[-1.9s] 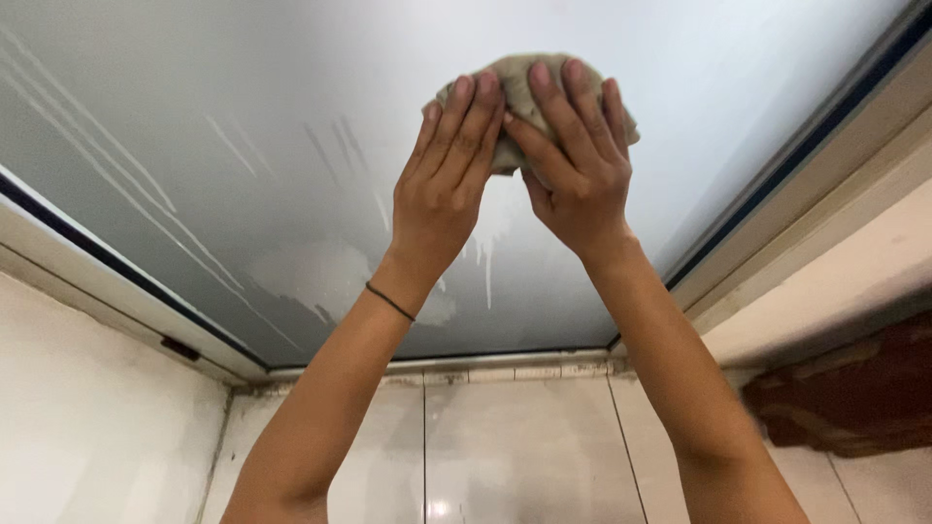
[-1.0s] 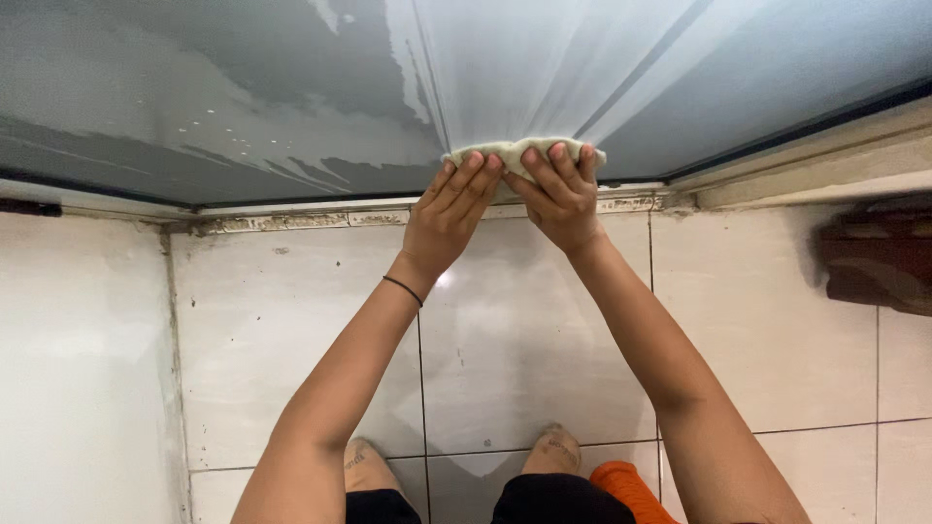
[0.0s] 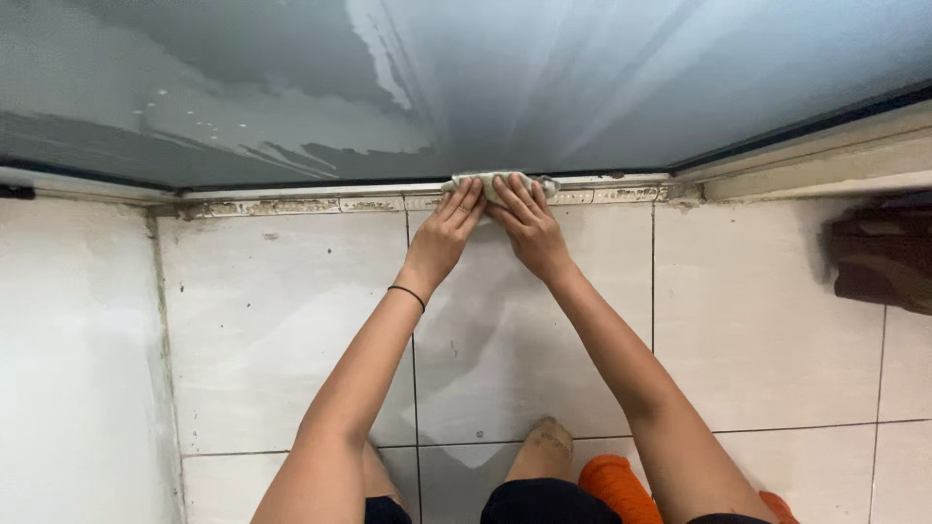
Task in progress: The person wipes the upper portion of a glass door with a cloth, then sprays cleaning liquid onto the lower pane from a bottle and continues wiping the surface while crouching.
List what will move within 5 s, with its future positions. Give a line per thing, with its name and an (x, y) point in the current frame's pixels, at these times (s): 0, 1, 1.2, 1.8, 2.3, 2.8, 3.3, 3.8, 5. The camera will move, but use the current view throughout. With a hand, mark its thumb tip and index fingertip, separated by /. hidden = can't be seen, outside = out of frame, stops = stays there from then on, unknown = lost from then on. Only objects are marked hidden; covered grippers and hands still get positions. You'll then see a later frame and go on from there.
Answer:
grey-green cleaning cloth: (497, 189) (616, 92) hidden outside (567, 43) (516, 156) (513, 183) (467, 159) outside
left hand: (465, 219)/(483, 195) (530, 24)/outside unknown
right hand: (507, 214)/(486, 205) (620, 91)/(744, 12) unknown

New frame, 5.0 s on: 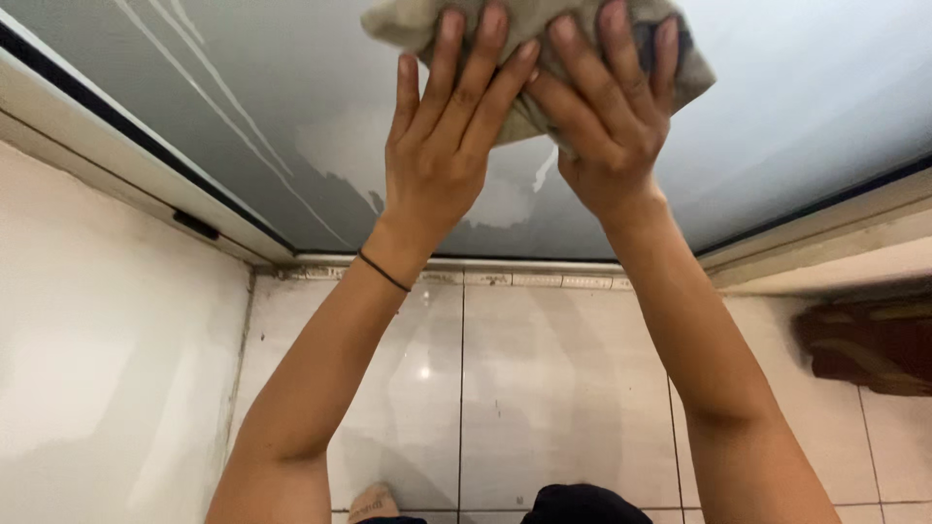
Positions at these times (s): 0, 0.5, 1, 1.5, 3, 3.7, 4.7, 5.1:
grey-green cleaning cloth: (533, 55) (490, 218) (484, 276) (487, 283) outside (427, 156) (440, 252) (439, 262)
left hand: (480, 88)/(523, 41) (464, 239)/(482, 219) (461, 303)/(474, 277) (460, 311)/(471, 282) outside (407, 178)/(425, 159) (421, 280)/(430, 253) (422, 285)/(438, 263)
right hand: (542, 89)/(524, 70) (495, 236)/(481, 229) (497, 292)/(478, 287) (499, 295)/(478, 290) outside (438, 179)/(421, 175) (464, 269)/(442, 261) (465, 276)/(445, 268)

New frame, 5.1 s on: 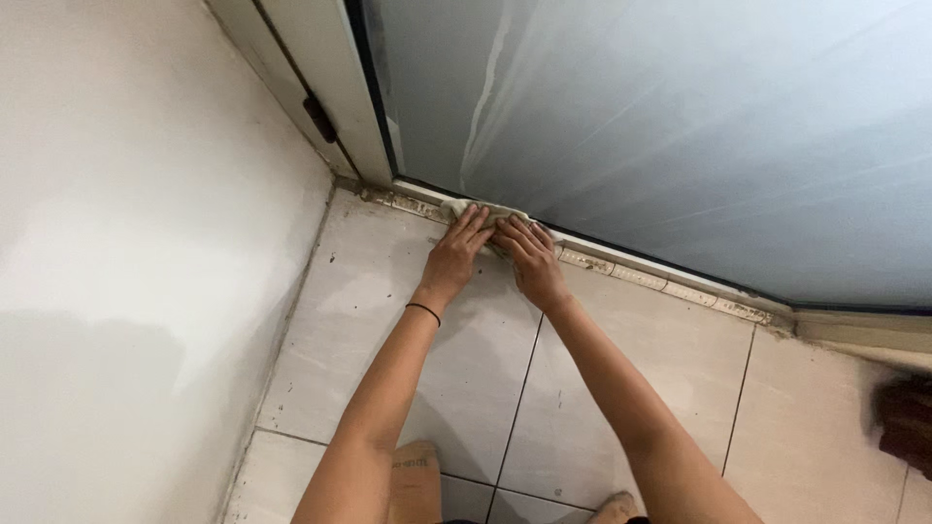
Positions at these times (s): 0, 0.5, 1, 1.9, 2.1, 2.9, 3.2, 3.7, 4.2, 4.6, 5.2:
grey-green cleaning cloth: (494, 223) (507, 102) hidden outside outside (428, 161) (433, 187) (438, 206) (494, 238) (541, 258) (617, 291)
left hand: (467, 240)/(492, 224) (455, 122)/(488, 82) unknown
right hand: (515, 248)/(498, 232) (543, 136)/(504, 106) unknown

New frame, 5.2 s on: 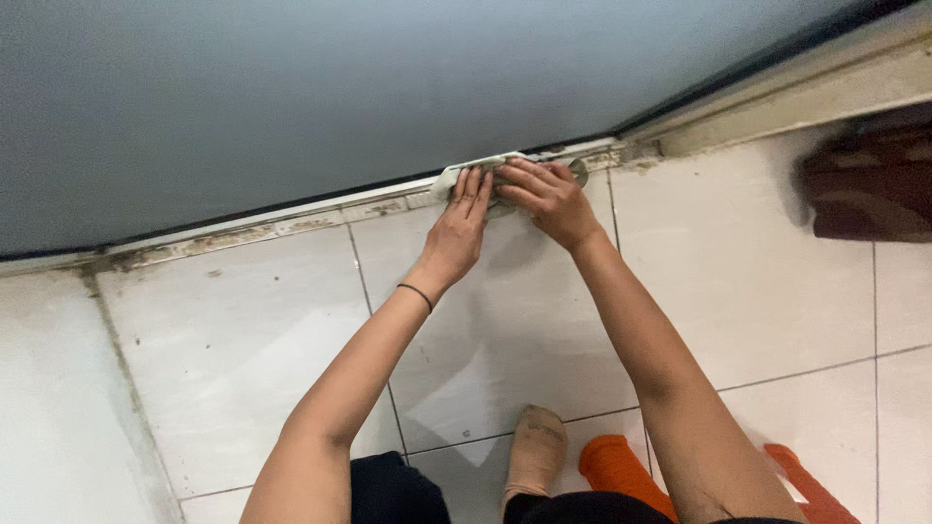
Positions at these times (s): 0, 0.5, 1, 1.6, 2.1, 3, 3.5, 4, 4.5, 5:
grey-green cleaning cloth: (505, 178) (546, 158) (589, 170) (584, 148) (470, 204) outside hidden hidden hidden hidden
left hand: (477, 217)/(485, 174) (518, 199)/(540, 152) (570, 203)/(606, 170) (545, 193)/(567, 151) (462, 232)/(469, 214) outside unknown
right hand: (523, 189)/(505, 187) (572, 176)/(552, 169) (610, 205)/(608, 180) (567, 162)/(606, 139) (478, 219)/(478, 185) outside unknown

